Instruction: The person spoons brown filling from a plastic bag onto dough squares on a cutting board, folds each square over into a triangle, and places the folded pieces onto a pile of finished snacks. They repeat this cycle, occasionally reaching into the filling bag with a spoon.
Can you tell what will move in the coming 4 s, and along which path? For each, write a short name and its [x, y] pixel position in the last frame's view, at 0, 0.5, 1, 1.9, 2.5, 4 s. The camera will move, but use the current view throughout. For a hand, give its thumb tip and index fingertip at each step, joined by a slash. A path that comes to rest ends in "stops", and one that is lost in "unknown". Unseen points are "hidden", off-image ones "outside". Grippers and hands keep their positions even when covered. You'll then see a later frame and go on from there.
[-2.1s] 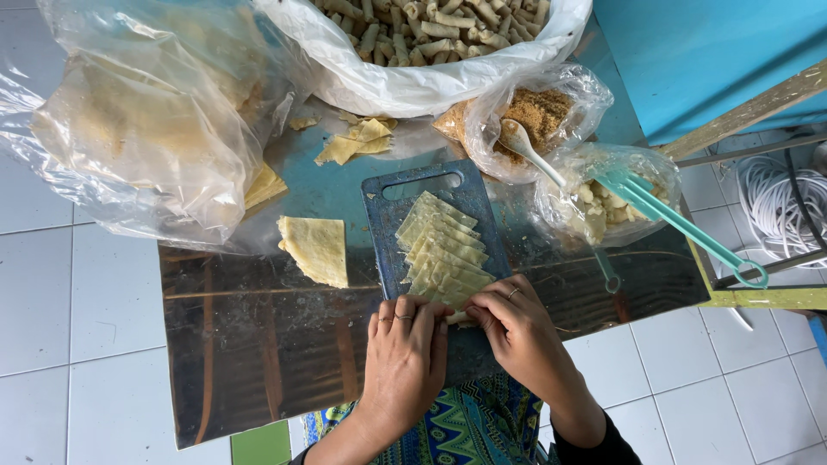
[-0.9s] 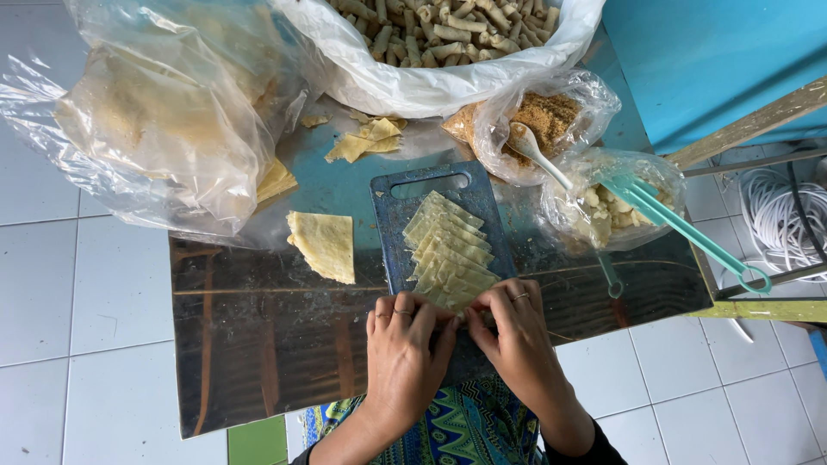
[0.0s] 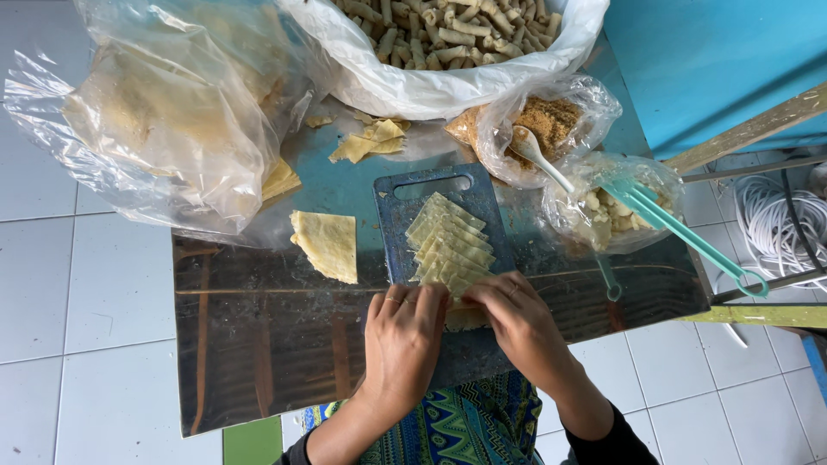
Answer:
white plastic spoon: [538, 155] [538, 155] [538, 155] [533, 148] [533, 137] [495, 298]
thin dough wrapper: [456, 304] [446, 290] [506, 281] hidden hidden hidden
left hand: [445, 303]/[438, 296] [436, 299]/[430, 290] [443, 302]/[435, 289] [443, 305]/[432, 300] [457, 303]/[446, 289] [452, 320]/[441, 285]
right hand: [481, 307]/[471, 292] [480, 302]/[465, 282] [527, 289]/[516, 273] [536, 142]/[559, 145] [549, 151]/[559, 141] [530, 305]/[527, 293]

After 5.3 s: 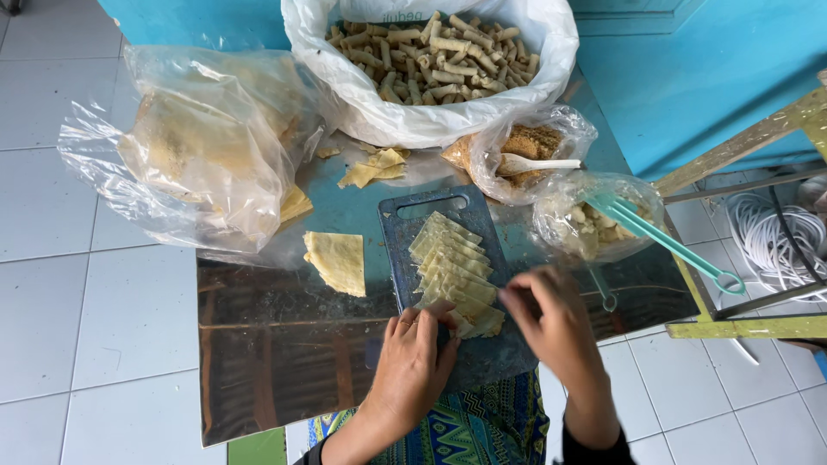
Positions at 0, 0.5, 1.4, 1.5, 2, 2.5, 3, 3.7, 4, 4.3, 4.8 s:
thin dough wrapper: [476, 320] [466, 318] [461, 326] [459, 326] [461, 316] [461, 315] [461, 306] [454, 298] [457, 302] [454, 297] [447, 289]
left hand: [451, 341]/[447, 307] [452, 337]/[446, 306] [445, 329]/[448, 319] [449, 318]/[448, 317] [458, 322]/[445, 318] [458, 319]/[447, 309] [448, 300]/[440, 297] [450, 303]/[433, 275] [448, 306]/[435, 298] [436, 298]/[432, 292] [446, 311]/[430, 271]
right hand: [500, 294]/[513, 286] [477, 334]/[490, 317] [474, 358]/[467, 329] [475, 344]/[470, 323] [474, 317]/[475, 304] [478, 315]/[474, 303] [479, 308]/[471, 296] [472, 296]/[472, 286] [473, 309]/[466, 292] [470, 293]/[462, 282] [482, 297]/[455, 275]

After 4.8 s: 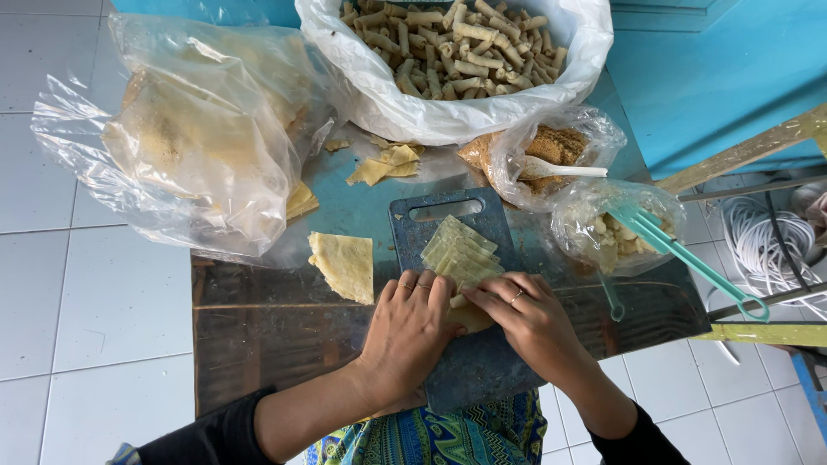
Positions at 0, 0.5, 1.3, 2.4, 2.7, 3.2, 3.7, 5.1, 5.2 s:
white plastic spoon: [558, 169] [558, 169] [558, 169] [558, 169] [558, 169] [540, 171] [543, 170] [486, 315] [486, 319]
thin dough wrapper: [459, 301] [496, 223] hidden hidden hidden hidden hidden hidden hidden
left hand: [461, 330]/[447, 287] [468, 333]/[466, 285] [438, 352]/[461, 308] [454, 369]/[443, 345] [460, 336]/[442, 313] [458, 322]/[444, 306] [461, 317]/[456, 308] [457, 329]/[455, 290] [456, 329]/[455, 289]
right hand: [498, 313]/[472, 291] [516, 229]/[506, 217] [490, 313]/[478, 298] [517, 322]/[476, 306] [568, 245]/[548, 236] [549, 180]/[553, 165] [563, 166]/[562, 163] [513, 324]/[511, 311] [514, 331]/[512, 318]

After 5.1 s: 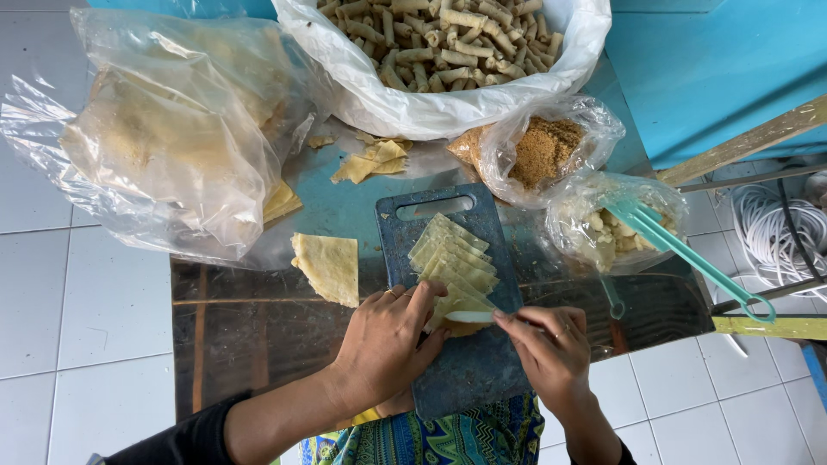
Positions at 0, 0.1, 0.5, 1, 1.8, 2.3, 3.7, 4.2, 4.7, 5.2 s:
white plastic spoon: [476, 316] [475, 321] [525, 262] [551, 165] stops
thin dough wrapper: [465, 313] [465, 313] [465, 313] [465, 313] [465, 313] [471, 316] [493, 317] [496, 319] [501, 320] [493, 316]
left hand: [441, 334]/[438, 293] [440, 333]/[438, 292] [433, 331]/[437, 289] [446, 338]/[437, 284] [441, 317]/[434, 284] [442, 327]/[437, 284] [467, 336]/[462, 327] [477, 331]/[470, 318] [493, 346]/[497, 321] [473, 345]/[490, 329]
right hand: [501, 327]/[498, 314] [502, 334]/[499, 321] [553, 275]/[555, 266] [501, 285]/[506, 280] [488, 318]/[494, 309] [500, 320]/[502, 313] [523, 326]/[523, 312] [528, 328]/[531, 313] [533, 333]/[540, 313] [518, 340]/[517, 327]

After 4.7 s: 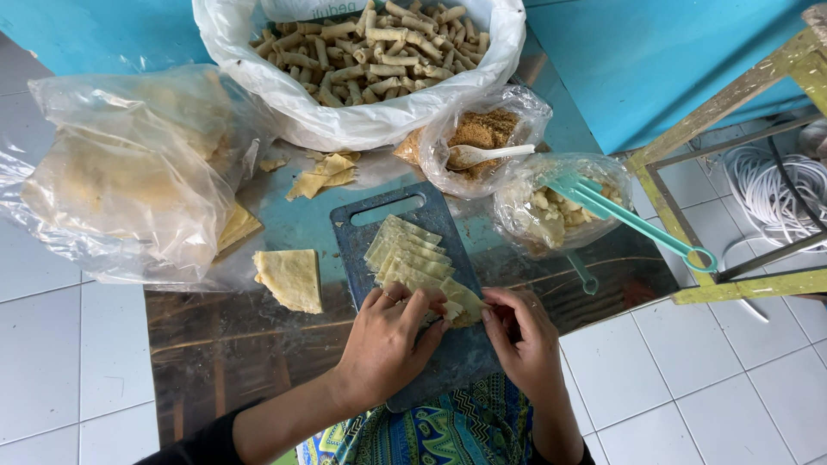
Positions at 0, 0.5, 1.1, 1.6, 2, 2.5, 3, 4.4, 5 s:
thin dough wrapper: [463, 305] [452, 302] [445, 295] [447, 296] [445, 296] [445, 283] [441, 269] hidden hidden
thin dough wrapper: hidden hidden hidden hidden hidden hidden [428, 300] [421, 305] [411, 306]
left hand: [442, 326]/[440, 301] [428, 329]/[442, 312] [430, 311]/[436, 291] [446, 300]/[432, 294] [439, 300]/[434, 288] [438, 285]/[428, 282] [414, 326]/[407, 303] [385, 323]/[392, 305] [366, 373]/[381, 334]
right hand: [486, 311]/[488, 291] [472, 319]/[469, 307] [461, 307]/[459, 288] [466, 297]/[469, 290] [464, 297]/[461, 289] [458, 281]/[460, 273] [469, 286]/[447, 256] [476, 358]/[429, 334] [445, 321]/[402, 299]

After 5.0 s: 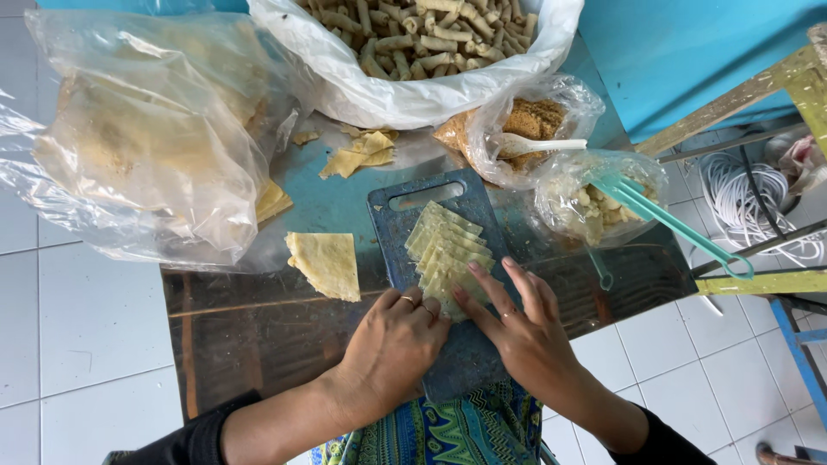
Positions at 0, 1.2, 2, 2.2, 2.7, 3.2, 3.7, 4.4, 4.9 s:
white plastic spoon: [539, 145] [535, 127] [545, 136] [556, 141] [491, 292] [484, 302] [485, 298] [511, 294] [535, 166]
thin dough wrapper: [457, 297] [471, 304] stops
left hand: [417, 365]/[435, 326] [462, 352]/[467, 322] [434, 308]/[421, 294] [446, 311]/[430, 300] [447, 323]/[440, 288] [453, 329]/[443, 288] [452, 329]/[440, 288] [438, 322]/[435, 282] [448, 347]/[449, 299]
right hand: [495, 314]/[455, 291] [559, 132]/[557, 125] [566, 134]/[563, 130] [591, 138]/[585, 134] [524, 289]/[520, 282] [521, 313]/[521, 304] [524, 306]/[522, 300] [541, 286]/[538, 283] [539, 222]/[558, 201]

